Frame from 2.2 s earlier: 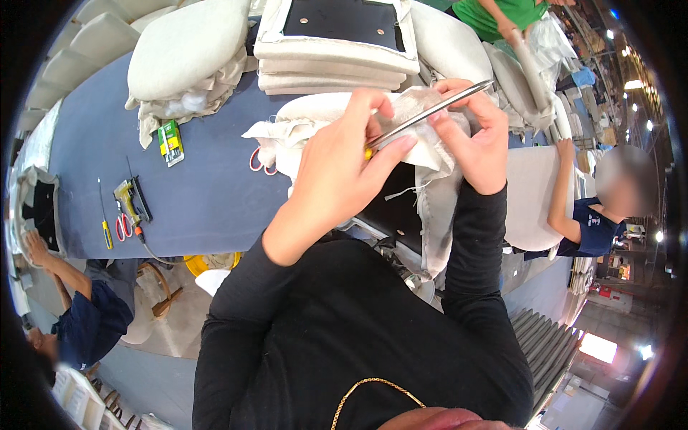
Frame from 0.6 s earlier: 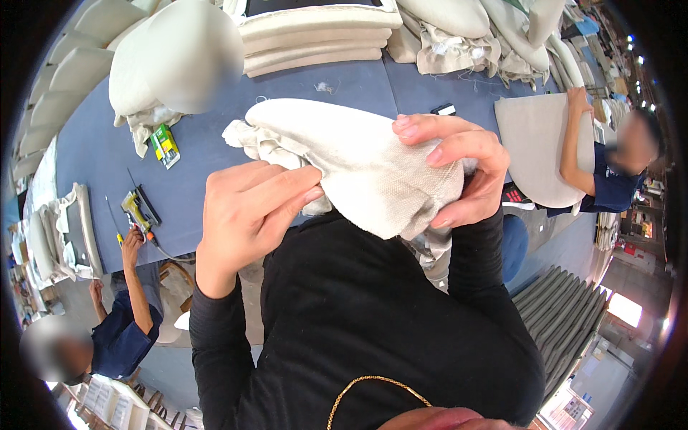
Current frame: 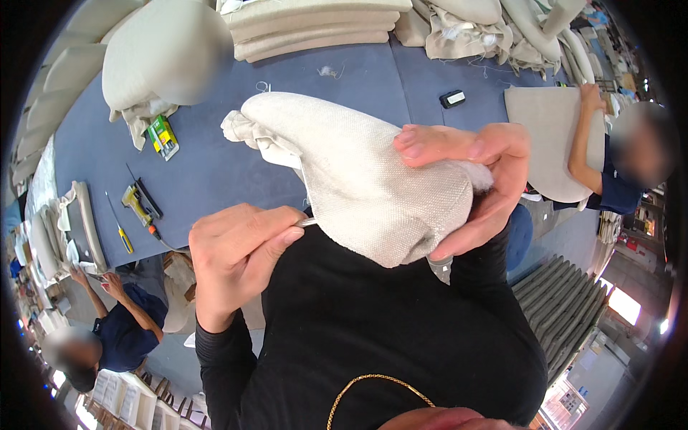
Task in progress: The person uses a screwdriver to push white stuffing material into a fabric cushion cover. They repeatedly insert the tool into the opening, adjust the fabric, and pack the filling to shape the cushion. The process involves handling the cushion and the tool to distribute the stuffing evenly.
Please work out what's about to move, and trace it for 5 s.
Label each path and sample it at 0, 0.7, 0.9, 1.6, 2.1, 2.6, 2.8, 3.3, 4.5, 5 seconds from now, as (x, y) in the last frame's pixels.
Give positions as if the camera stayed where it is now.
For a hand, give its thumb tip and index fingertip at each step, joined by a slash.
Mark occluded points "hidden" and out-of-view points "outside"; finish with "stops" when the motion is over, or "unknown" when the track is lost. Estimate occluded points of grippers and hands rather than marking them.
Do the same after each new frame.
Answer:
beige fabric-covered seat cushion: (368, 177) (351, 172) (348, 171) (354, 164) (361, 124) (354, 129) (356, 132) (354, 145) (343, 149) (343, 153)
yellow-handled screwdriver: (301, 224) (292, 233) (288, 229) (265, 125) (309, 189) (290, 196) (282, 200) (257, 210) hidden hidden
wad of white stuffing: (478, 175) (468, 181) (465, 179) (484, 134) (494, 107) (479, 127) (479, 135) (475, 153) (469, 161) (469, 167)
left hand: (300, 229)/(295, 216) (292, 241)/(284, 222) (284, 240)/(276, 221) (289, 154)/(274, 103) (306, 198)/(308, 184) (321, 178)/(316, 160) (315, 182)/(307, 168) (303, 194)/(299, 178) (305, 207)/(297, 194) (300, 210)/(295, 197)
right hand: (418, 260)/(472, 146) (397, 256)/(465, 137) (403, 265)/(455, 146) (405, 245)/(411, 154) (449, 166)/(463, 80) (430, 194)/(441, 99) (430, 212)/(439, 109) (424, 227)/(430, 128) (419, 239)/(433, 130) (400, 233)/(435, 134)

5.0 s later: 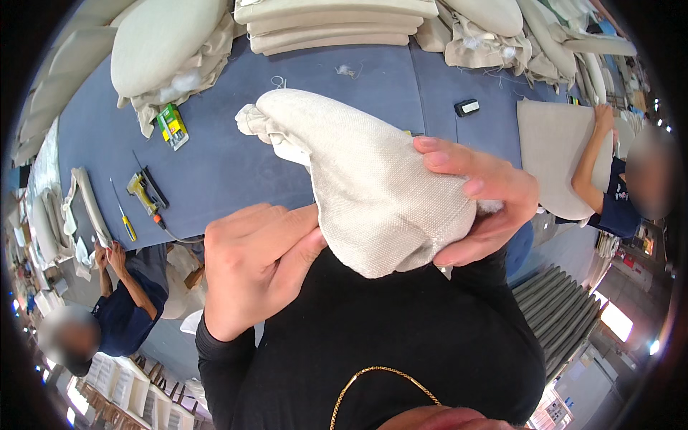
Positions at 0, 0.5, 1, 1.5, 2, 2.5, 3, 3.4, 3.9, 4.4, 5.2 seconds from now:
beige fabric-covered seat cushion: (372, 181) (378, 184) (374, 168) (367, 186) (390, 210) (401, 247) (419, 240) (413, 252) (402, 228) (358, 239) (377, 148)
yellow-handled screwdriver: hidden hidden (273, 233) (220, 154) (289, 162) (442, 175) (471, 196) (445, 186) (358, 191) (308, 71) (318, 180)
wad of white stuffing: (489, 206) (494, 211) (492, 203) (490, 196) (489, 189) (486, 204) (490, 215) (493, 220) (496, 202) (497, 189) (498, 161)
left hand: (324, 229)/(321, 217) (329, 229)/(321, 215) (279, 237)/(279, 228) (247, 148)/(254, 120) (307, 191)/(294, 170) (436, 266)/(456, 156) (436, 285)/(489, 190) (430, 270)/(460, 173) (378, 207)/(371, 166) (311, 83)/(308, 80) (332, 176)/(337, 158)
right hand: (417, 256)/(465, 178) (430, 266)/(470, 186) (404, 244)/(419, 206) (389, 252)/(406, 208) (462, 250)/(456, 160) (462, 259)/(457, 166) (474, 271)/(465, 179) (478, 275)/(466, 182) (471, 264)/(467, 170) (422, 294)/(399, 253) (440, 191)/(471, 105)

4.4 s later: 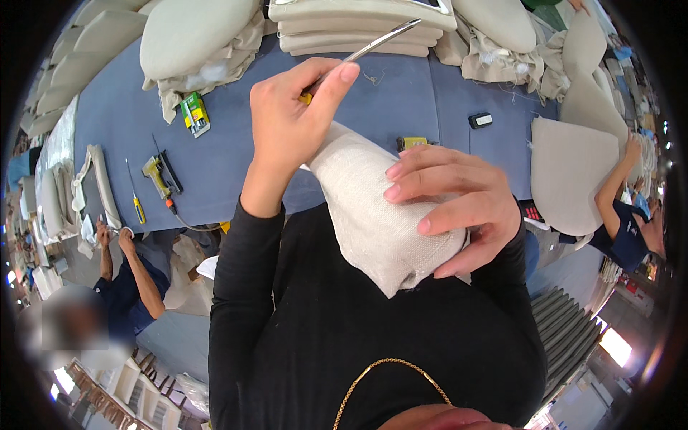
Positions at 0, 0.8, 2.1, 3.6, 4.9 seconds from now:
beige fabric-covered seat cushion: (382, 210) (403, 130) (399, 147) (403, 142) (333, 134)
yellow-handled screwdriver: (344, 61) (338, 157) hidden (248, 138) (213, 198)
wad of white stuffing: (508, 173) (508, 144) (495, 178) hidden hidden
left hand: (347, 70)/(342, 71) (358, 157)/(363, 143) (351, 180)/(347, 171) (276, 133)/(265, 115) (217, 177)/(221, 174)
right hand: (439, 272)/(422, 220) (458, 168)/(485, 97) (430, 227)/(470, 143) (535, 155)/(502, 145) (414, 172)/(418, 168)

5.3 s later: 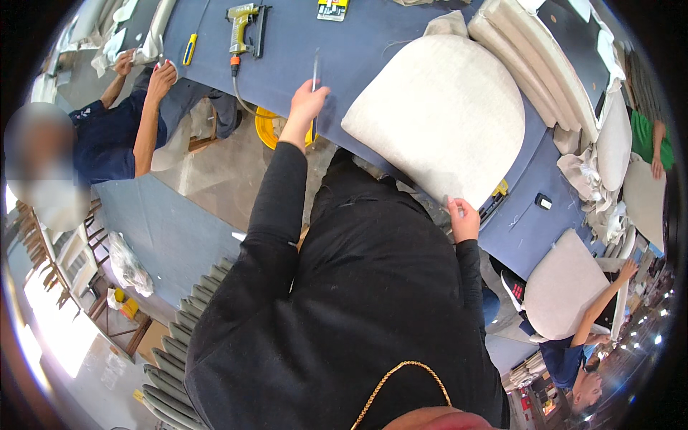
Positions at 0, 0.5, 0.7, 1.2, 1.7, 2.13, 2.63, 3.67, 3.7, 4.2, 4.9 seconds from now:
beige fabric-covered seat cushion: (441, 116) (446, 118) (457, 126) (475, 145) (556, 236) (571, 243) (575, 300) (597, 300) stops
yellow-handled screwdriver: (314, 97) (362, 55) (362, 55) (362, 55) (362, 55) (362, 55) (362, 55) (338, 53) (337, 52) (516, 99) (585, 167)
wad of white stuffing: hidden (467, 194) (485, 207) hidden hidden hidden (612, 274) (550, 143) (549, 141) (527, 141) (574, 177)
left hand: (328, 90)/(321, 82) (409, 136)/(410, 125) (405, 139)/(405, 106) (378, 78)/(370, 68) (487, 216)/(501, 174) (522, 269)/(571, 261) (521, 254)/(578, 257) (331, 71)/(329, 58) (331, 71)/(329, 59) (517, 120)/(505, 105) (583, 180)/(570, 162)
right hand: (451, 199)/(453, 204) (468, 197)/(468, 184) (485, 205)/(486, 194) (505, 196)/(517, 183) (590, 236)/(583, 212) (595, 223)/(585, 200) (609, 273)/(640, 253) (548, 148)/(558, 131) (548, 145)/(556, 129) (533, 142)/(526, 126) (581, 165)/(571, 153)

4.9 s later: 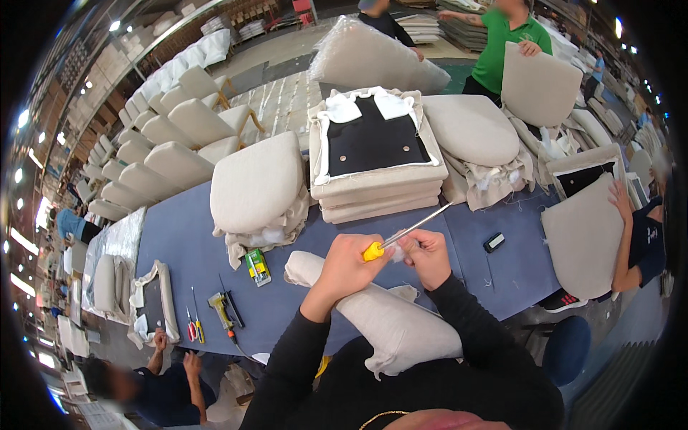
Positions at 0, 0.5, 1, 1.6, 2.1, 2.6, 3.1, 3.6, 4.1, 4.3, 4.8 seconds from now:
beige fabric-covered seat cushion: (387, 320) (387, 320) (387, 320) (387, 320) (387, 320) (387, 320) (364, 306) (364, 307) (362, 304) (362, 288) (355, 285)
yellow-handled screwdriver: (396, 238) (374, 224) (356, 223) (413, 211) (415, 218) (387, 198) (325, 202) (364, 254) (401, 257) (393, 292) (390, 285)
wad of white stuffing: (399, 252) (422, 227) (439, 226) (434, 229) (419, 235) (458, 242) hidden hidden hidden hidden hidden
small tuft of white stuffing: hidden (381, 240) (372, 241) hidden hidden (394, 224) (353, 207) (385, 266) (407, 261) (432, 243) (436, 243)
left hand: (393, 251)/(376, 256) (379, 246)/(372, 250) (371, 248)/(371, 245) (411, 237)/(403, 226) (408, 243)/(398, 238) (387, 222)/(392, 204) (349, 214)/(346, 212) (380, 276)/(377, 271) (399, 276)/(393, 266) (385, 303)/(387, 294) (383, 294)/(384, 284)
right hand: (398, 238)/(392, 239) (425, 227)/(419, 215) (438, 225)/(431, 218) (428, 227)/(429, 217) (411, 228)/(414, 231) (461, 242)/(461, 221) (418, 285)/(407, 252) (423, 246)/(426, 237) (408, 246)/(416, 235) (419, 229)/(425, 222) (425, 241)/(428, 232)

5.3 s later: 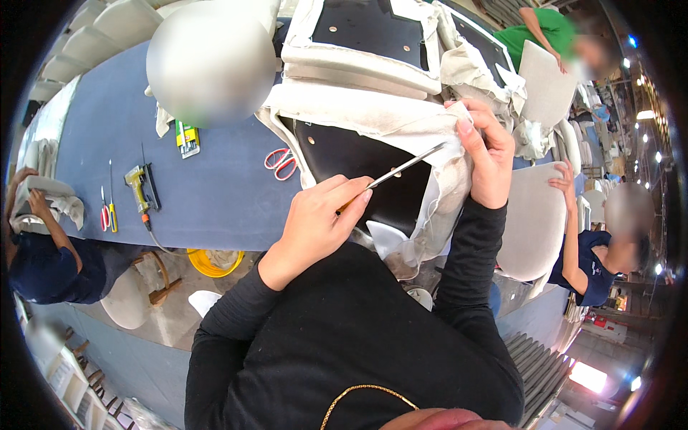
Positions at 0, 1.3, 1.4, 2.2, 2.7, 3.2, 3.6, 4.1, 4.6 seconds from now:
beige fabric-covered seat cushion: (371, 159) (373, 199) (373, 201) (355, 219) (361, 225) (357, 232) (360, 230) (372, 247) (372, 247)
yellow-handled screwdriver: (374, 184) (305, 254) (302, 260) (306, 298) (307, 304) (295, 312) (282, 309) (389, 113) (393, 102)
wad of white stuffing: hidden hidden hidden hidden (445, 247) (438, 256) (440, 251) (425, 139) (403, 130)
left hand: (364, 194)/(367, 183) (303, 260)/(314, 245) (297, 267)/(306, 252) (300, 305)/(309, 282) (307, 308)/(312, 292) (294, 317)/(299, 302) (276, 316)/(281, 304) (403, 152)/(389, 141) (402, 120)/(382, 131)
right hand: (457, 126)/(453, 123) (420, 259)/(430, 206) (419, 262)/(429, 211) (398, 290)/(412, 249) (401, 289)/(436, 262) (387, 295)/(449, 244) (391, 292)/(452, 233) (448, 113)/(417, 84) (421, 111)/(401, 117)

